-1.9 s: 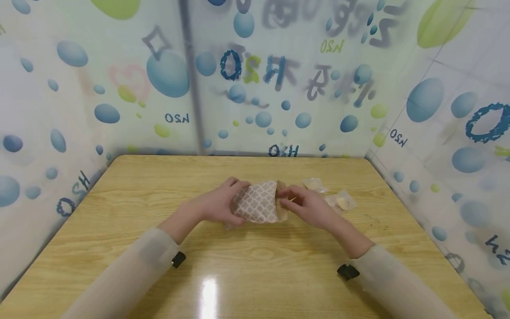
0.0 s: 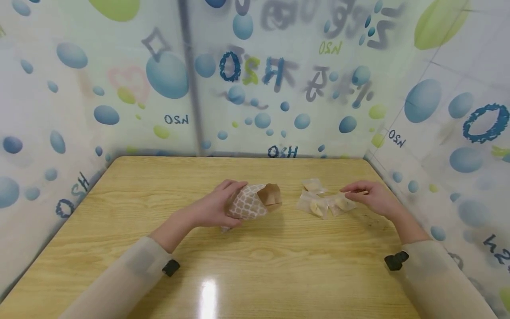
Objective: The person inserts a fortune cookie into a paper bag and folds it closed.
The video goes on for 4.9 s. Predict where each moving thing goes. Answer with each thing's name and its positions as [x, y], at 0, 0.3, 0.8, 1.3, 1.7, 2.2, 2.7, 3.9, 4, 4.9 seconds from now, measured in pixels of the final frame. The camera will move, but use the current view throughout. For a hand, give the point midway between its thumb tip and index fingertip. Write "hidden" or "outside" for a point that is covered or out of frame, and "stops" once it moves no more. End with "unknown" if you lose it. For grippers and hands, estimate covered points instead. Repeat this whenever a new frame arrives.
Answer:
wrapped fortune cookie: [340, 204] [339, 204] [342, 204] [348, 209] [347, 195] [323, 194] [299, 195] [275, 197] [276, 196] [271, 198]
right hand: [339, 192] [337, 198] [339, 200] [343, 207] [342, 191] [320, 187] [299, 190] [273, 196] stops

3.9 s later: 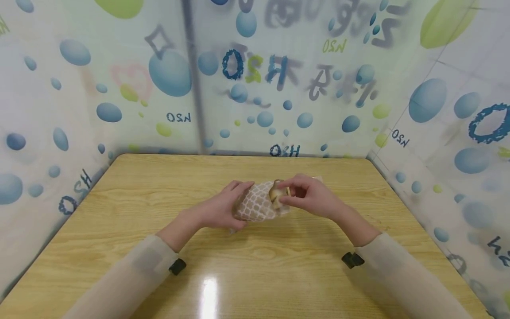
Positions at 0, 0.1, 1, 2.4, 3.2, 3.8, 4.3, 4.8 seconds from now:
wrapped fortune cookie: [318, 207] [318, 207] [318, 207] [318, 207] [316, 214] [309, 210] [301, 200] [286, 200]
right hand: [275, 195] [275, 195] [274, 195] [313, 198] [311, 212] [302, 205] [299, 194] [285, 190]

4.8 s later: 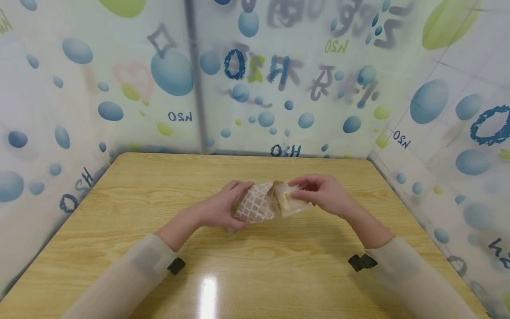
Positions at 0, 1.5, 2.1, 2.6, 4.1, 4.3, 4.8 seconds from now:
wrapped fortune cookie: [287, 200] [278, 197] [275, 196] hidden hidden hidden hidden
wrapped fortune cookie: [317, 183] [317, 183] [317, 183] [317, 183] [315, 188] [315, 189] [310, 195]
right hand: [287, 190] [277, 191] [278, 193] [272, 195] [310, 182] [307, 188] [304, 191]

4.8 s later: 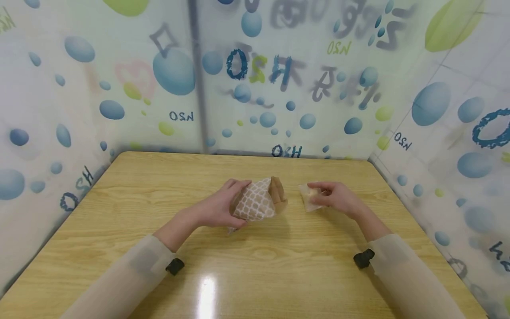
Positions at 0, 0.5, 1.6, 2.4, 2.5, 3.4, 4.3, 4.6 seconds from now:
wrapped fortune cookie: [312, 196] [302, 192] [282, 194] [276, 193] [276, 193] [277, 193] [280, 196] [282, 195]
right hand: [305, 192] [298, 187] [277, 192] [287, 191] [285, 191] [286, 191] [276, 195] [278, 195]

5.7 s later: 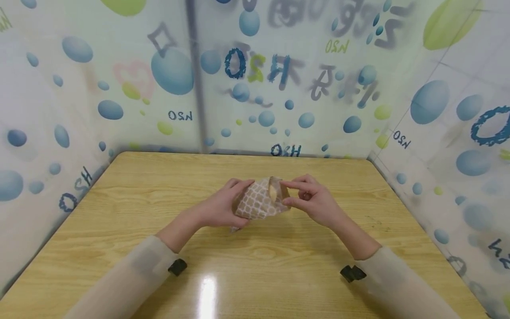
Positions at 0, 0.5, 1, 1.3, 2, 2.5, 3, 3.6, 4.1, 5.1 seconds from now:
patterned paper bag: [258, 201] [259, 202] [259, 203] [260, 205] [260, 192] [269, 194] [265, 199] stops
wrapped fortune cookie: [274, 192] [273, 190] [269, 187] [267, 185] [262, 180] [271, 186] [265, 192] [264, 187] [263, 188] [265, 192]
left hand: [247, 202] [248, 203] [249, 203] [251, 204] [250, 197] [256, 189] [257, 195] [251, 186] [252, 189] [251, 195]

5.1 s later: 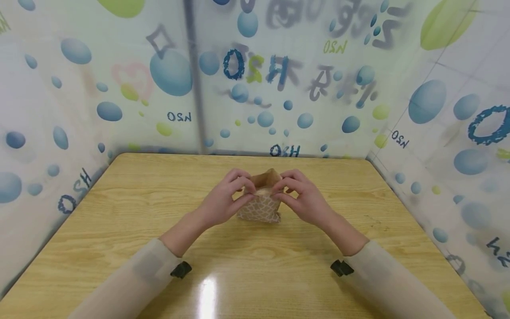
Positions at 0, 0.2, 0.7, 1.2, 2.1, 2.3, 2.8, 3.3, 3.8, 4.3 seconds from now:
patterned paper bag: [261, 201] [261, 201] [262, 203] [261, 203] [260, 210] [263, 211] [265, 212] [263, 219] [263, 220] [261, 225]

